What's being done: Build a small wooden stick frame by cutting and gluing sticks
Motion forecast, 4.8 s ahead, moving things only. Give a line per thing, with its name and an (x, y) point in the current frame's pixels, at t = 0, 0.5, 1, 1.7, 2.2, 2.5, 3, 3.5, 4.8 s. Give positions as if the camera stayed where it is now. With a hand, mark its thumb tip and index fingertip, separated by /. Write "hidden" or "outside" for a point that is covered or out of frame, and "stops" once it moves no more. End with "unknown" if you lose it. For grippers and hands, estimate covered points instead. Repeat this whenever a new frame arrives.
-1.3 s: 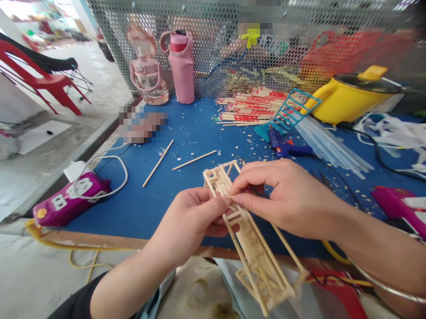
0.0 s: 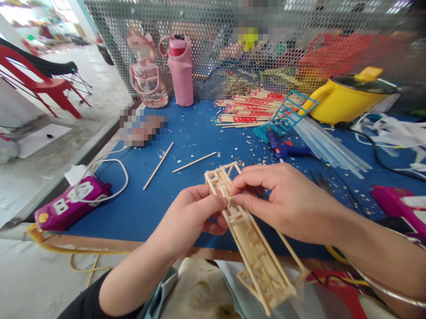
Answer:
left hand: (231, 197)/(231, 206) (229, 193)/(231, 206) (230, 194)/(232, 208) (227, 191)/(231, 209) (227, 190)/(233, 206) (228, 195)/(231, 206) (222, 200)/(231, 211) (228, 195)/(231, 214) (232, 192)/(237, 208)

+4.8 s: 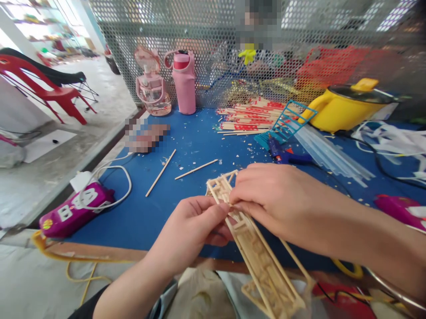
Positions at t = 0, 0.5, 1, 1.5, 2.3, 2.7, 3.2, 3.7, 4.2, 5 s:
wooden stick frame: (258, 248) (257, 249) (259, 250) (257, 249) (259, 250) (242, 218) (235, 208) stops
tiny wooden stick piece: (230, 206) (230, 206) (229, 206) (229, 206) (230, 204) (286, 182) outside outside (336, 312) (346, 296)
scissors with red and yellow handles: (346, 253) (346, 253) (346, 253) (346, 253) (346, 253) (346, 253) (346, 253) (346, 253) outside hidden
left hand: (234, 201)/(240, 217) (238, 200)/(236, 217) (226, 197)/(234, 216) (233, 205)/(233, 221) (234, 204)/(234, 217) (223, 187)/(220, 197) outside outside outside/(317, 314) (350, 299)/outside
right hand: (237, 202)/(238, 214) (246, 198)/(235, 201) (237, 201)/(230, 209) (237, 203)/(232, 211) (238, 201)/(232, 208) (290, 191)/(285, 192) outside (372, 284)/(361, 254) (405, 281)/(398, 239) unknown

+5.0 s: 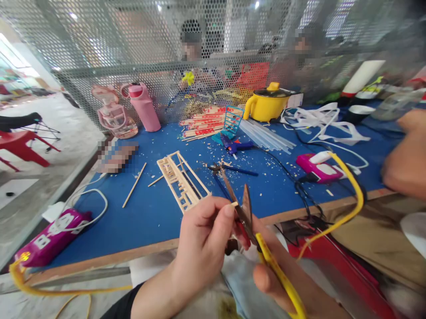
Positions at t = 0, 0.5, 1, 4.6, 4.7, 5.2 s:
tiny wooden stick piece: (234, 205) (237, 209) (236, 211) (235, 221) (236, 223) (243, 230)
scissors with red and yellow handles: (258, 241) (253, 239) hidden (252, 255) (250, 254) (272, 241)
left hand: (232, 203)/(237, 220) (235, 212)/(241, 226) (232, 214)/(237, 228) (234, 226)/(238, 243) (235, 228)/(240, 243) (240, 236)/(243, 249)

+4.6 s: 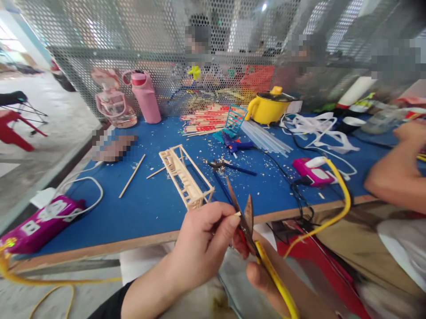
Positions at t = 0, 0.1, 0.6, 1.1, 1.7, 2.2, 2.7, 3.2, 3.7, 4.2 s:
tiny wooden stick piece: (238, 214) (239, 217) (245, 224) (222, 237) (178, 183) (174, 159) (172, 162) (173, 162) (175, 161) (177, 161)
scissors with red and yellow handles: (257, 246) (255, 245) (272, 235) hidden hidden (220, 161) stops
left hand: (237, 219)/(240, 236) (238, 221)/(242, 236) (242, 229)/(244, 242) (219, 240)/(214, 251) (182, 178)/(173, 201) (155, 158)/(157, 164) (173, 160)/(171, 157) (174, 158)/(174, 157) (178, 158)/(176, 157) (178, 159)/(177, 157)
right hand: (249, 271)/(230, 249) (250, 272)/(224, 239) (254, 242)/(244, 251) unknown

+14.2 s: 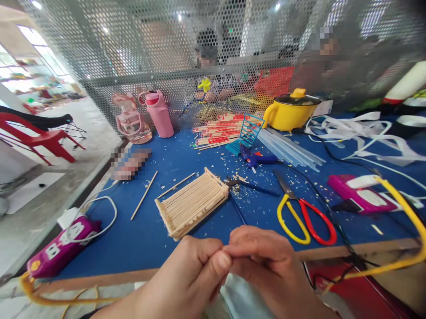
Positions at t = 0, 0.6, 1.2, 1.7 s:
wooden stick frame: (193, 204) (193, 204) (184, 188) (179, 237)
tiny wooden stick piece: hidden (241, 220) (236, 171) (195, 200)
left hand: (237, 253)/(216, 292) (232, 225)/(219, 235) (189, 187)/(187, 178) (195, 239)/(192, 219)
right hand: (227, 260)/(221, 255) (247, 224)/(242, 221) (236, 175)/(234, 172) (202, 196)/(196, 201)

